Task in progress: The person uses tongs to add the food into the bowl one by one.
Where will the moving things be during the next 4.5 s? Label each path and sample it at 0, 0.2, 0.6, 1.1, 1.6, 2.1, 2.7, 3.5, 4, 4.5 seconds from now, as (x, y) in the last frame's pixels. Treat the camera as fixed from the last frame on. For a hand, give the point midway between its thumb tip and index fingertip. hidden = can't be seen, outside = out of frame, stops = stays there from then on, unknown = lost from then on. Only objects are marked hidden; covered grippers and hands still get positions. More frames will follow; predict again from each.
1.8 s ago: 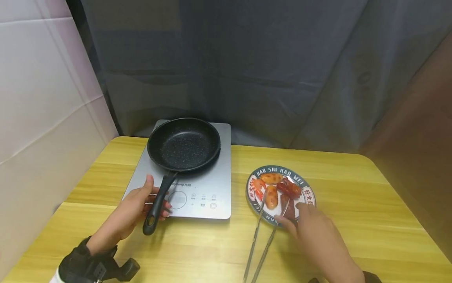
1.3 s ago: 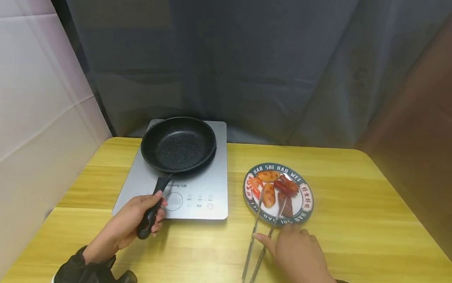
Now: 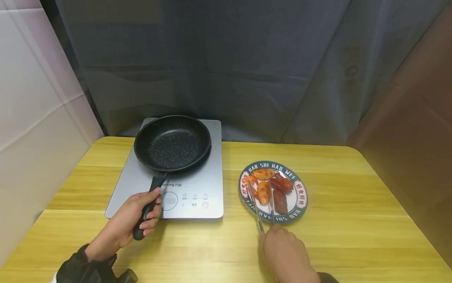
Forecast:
metal tongs: (263, 214) (262, 210) (268, 194) (298, 181) (305, 187) (299, 189) (299, 187) (290, 181) (248, 173) hidden
dark red drumstick: (277, 185) (277, 185) (277, 185) (277, 185) (277, 185) (278, 183) (278, 179) (265, 171) (220, 164) hidden
right hand: (274, 238) (275, 236) (292, 216) (316, 196) (321, 199) (317, 203) (320, 202) (308, 194) (273, 185) unknown

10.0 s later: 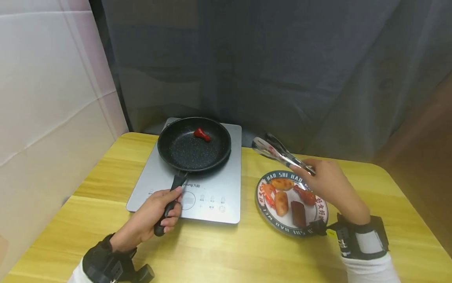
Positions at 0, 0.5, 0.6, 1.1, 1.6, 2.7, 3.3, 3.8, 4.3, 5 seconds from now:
metal tongs: (284, 156) (312, 171) (313, 172) (329, 190) (333, 198) (329, 197) (333, 196) (323, 183) (286, 163) hidden
orange-red drumstick: (307, 196) (307, 196) (307, 196) (307, 196) (307, 196) (306, 193) (306, 191) (298, 180) (262, 163) hidden
right hand: (300, 168) (330, 184) (331, 185) (345, 202) (352, 208) (353, 215) (357, 208) (349, 198) (312, 175) unknown

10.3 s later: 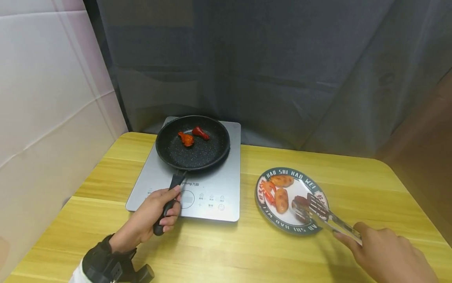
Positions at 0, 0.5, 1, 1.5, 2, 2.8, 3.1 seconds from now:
metal tongs: (330, 221) (327, 215) (322, 206) (321, 203) (308, 193) (236, 161) hidden
brown slab of meat: (302, 208) (304, 203) (301, 198) (298, 195) (286, 186) (211, 160) hidden
right hand: (350, 237) (347, 232) (345, 225) (347, 221) (330, 209) (262, 176) unknown

